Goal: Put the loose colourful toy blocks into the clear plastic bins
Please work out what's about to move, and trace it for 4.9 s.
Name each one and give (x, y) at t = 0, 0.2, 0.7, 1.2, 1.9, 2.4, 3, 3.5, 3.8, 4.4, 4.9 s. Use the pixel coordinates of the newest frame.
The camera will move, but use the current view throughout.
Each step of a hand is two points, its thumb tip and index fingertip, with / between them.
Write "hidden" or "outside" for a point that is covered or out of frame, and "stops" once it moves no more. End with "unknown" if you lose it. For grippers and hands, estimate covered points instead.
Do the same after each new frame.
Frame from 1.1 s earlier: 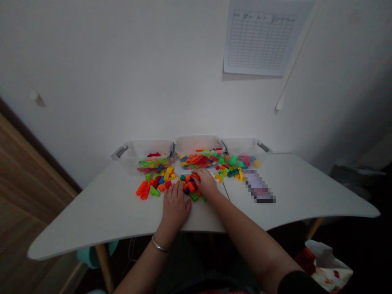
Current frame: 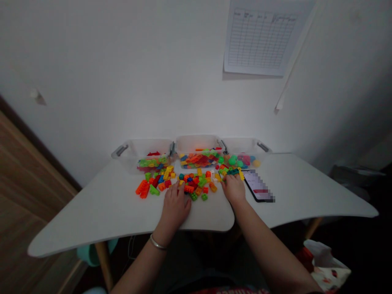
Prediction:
small lime green block: hidden (229, 179) (211, 187) (204, 185) (159, 154) hidden hidden hidden hidden hidden hidden
long dark teal block: (233, 171) (233, 171) (233, 171) (233, 171) (233, 171) (233, 171) (233, 171) (231, 171) (227, 176) (225, 179) (209, 192)
left hand: (187, 198)/(184, 183) (188, 199)/(184, 183) (206, 192)/(213, 185) (203, 187)/(204, 185) (156, 154)/(155, 156) (157, 155)/(158, 151) (194, 191)/(192, 175) (192, 198)/(194, 180) (191, 204)/(196, 187) (186, 197)/(187, 184) (186, 196)/(185, 184)
right hand: (223, 182)/(223, 182) (224, 181)/(225, 180) (211, 190)/(215, 191) (214, 187)/(214, 191) (214, 188)/(213, 192) (214, 188)/(213, 192) (218, 186)/(216, 184) (230, 181)/(230, 170) (229, 183)/(229, 173) (226, 181)/(226, 176) (230, 181)/(227, 173)

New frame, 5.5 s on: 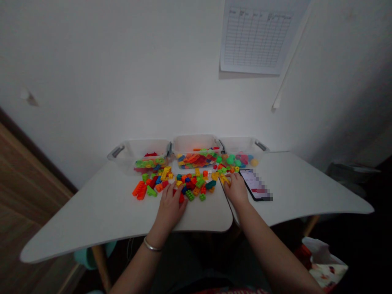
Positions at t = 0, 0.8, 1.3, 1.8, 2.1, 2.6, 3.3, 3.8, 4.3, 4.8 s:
long yellow block: (225, 180) (214, 185) stops
small light green block: hidden hidden hidden (227, 174) (229, 176) (218, 185) (210, 185) (150, 152) hidden hidden
left hand: (184, 198)/(182, 186) (184, 197)/(182, 186) (184, 198)/(182, 186) (184, 198)/(182, 186) (184, 198)/(182, 187) (198, 194)/(200, 185) (208, 186)/(208, 186) (149, 154)/(149, 153) (146, 156)/(147, 157) (160, 169)/(153, 159)
right hand: (228, 182)/(226, 177) (226, 179)/(224, 173) (223, 176)/(224, 167) (227, 179)/(223, 173) (231, 178)/(227, 173) (217, 186)/(216, 185) (217, 188)/(214, 185) (220, 187)/(216, 186) (223, 188)/(218, 185) (226, 186)/(222, 183)

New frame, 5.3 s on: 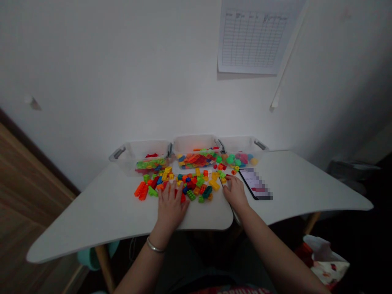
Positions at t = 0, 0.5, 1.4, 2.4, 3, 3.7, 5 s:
small yellow block: (236, 168) hidden hidden (227, 174) (224, 175) (207, 188) (158, 153)
left hand: (185, 198)/(182, 183) (184, 197)/(179, 183) (183, 197)/(179, 185) (183, 197)/(180, 186) (183, 197)/(180, 186) (197, 191)/(198, 182) (156, 154)/(155, 154)
right hand: (226, 186)/(225, 177) (230, 176)/(231, 167) (231, 175)/(229, 167) (227, 177)/(224, 173) (225, 173)/(222, 174) (210, 188)/(209, 187) (215, 188)/(211, 186)

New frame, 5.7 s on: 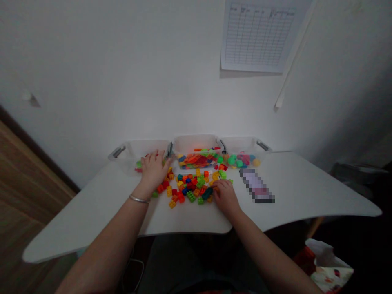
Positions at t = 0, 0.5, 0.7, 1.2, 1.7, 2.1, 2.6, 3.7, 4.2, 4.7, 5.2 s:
small red block: (216, 167) (216, 167) (216, 167) (216, 167) (215, 168) (215, 169) (205, 182) (184, 175) (149, 152) hidden hidden
left hand: (167, 161)/(162, 152) (182, 197)/(179, 185) (184, 198)/(182, 186) (183, 199)/(183, 187) (183, 198)/(183, 189) (183, 199)/(183, 189) (183, 200)/(184, 188) (186, 175)/(185, 175) (154, 152)/(151, 151) (152, 157)/(153, 154) (179, 189)/(177, 179)
right hand: (216, 191)/(211, 188) (216, 190)/(213, 182) (217, 190)/(213, 182) (218, 170)/(219, 162) (215, 169)/(216, 166) (214, 168)/(214, 166) (208, 185)/(207, 183) (204, 190)/(200, 187) stops

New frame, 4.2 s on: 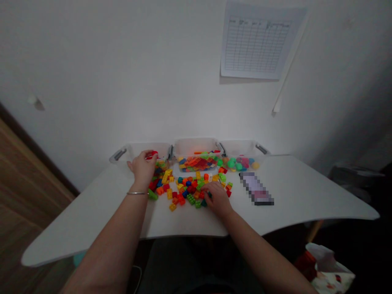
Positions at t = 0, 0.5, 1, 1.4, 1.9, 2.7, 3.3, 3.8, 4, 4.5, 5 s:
long lime green block: hidden hidden hidden hidden hidden (207, 188) (217, 151) (204, 154) stops
left hand: (155, 155)/(153, 153) (153, 159)/(154, 157) (179, 192)/(178, 182) (181, 203)/(179, 190) stops
right hand: (205, 192)/(201, 191) (205, 191)/(201, 191) (206, 190)/(202, 189) (209, 190)/(205, 186) (202, 194)/(198, 185) (203, 189)/(202, 186) (215, 152)/(212, 150) (203, 159)/(201, 150) (207, 160)/(206, 148) (205, 196)/(202, 186) (203, 192)/(202, 185)

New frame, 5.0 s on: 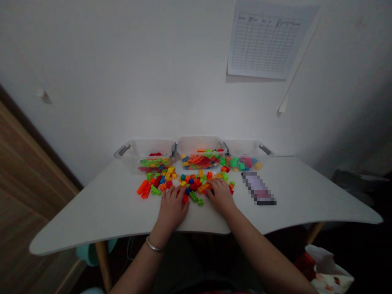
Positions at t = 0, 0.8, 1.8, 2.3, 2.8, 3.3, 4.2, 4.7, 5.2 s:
long yellow block: hidden hidden (218, 171) (211, 147) (208, 148) (205, 149) stops
orange block: hidden hidden (210, 190) (210, 190) (210, 190) (210, 190) (210, 190) (208, 190) (221, 165)
right hand: (206, 189)/(206, 183) (205, 189)/(199, 183) (215, 173)/(215, 164) (210, 148)/(208, 141) (206, 160)/(206, 146) (210, 166)/(213, 152) (208, 192)/(210, 184) (208, 192)/(205, 189) (220, 166)/(220, 164)

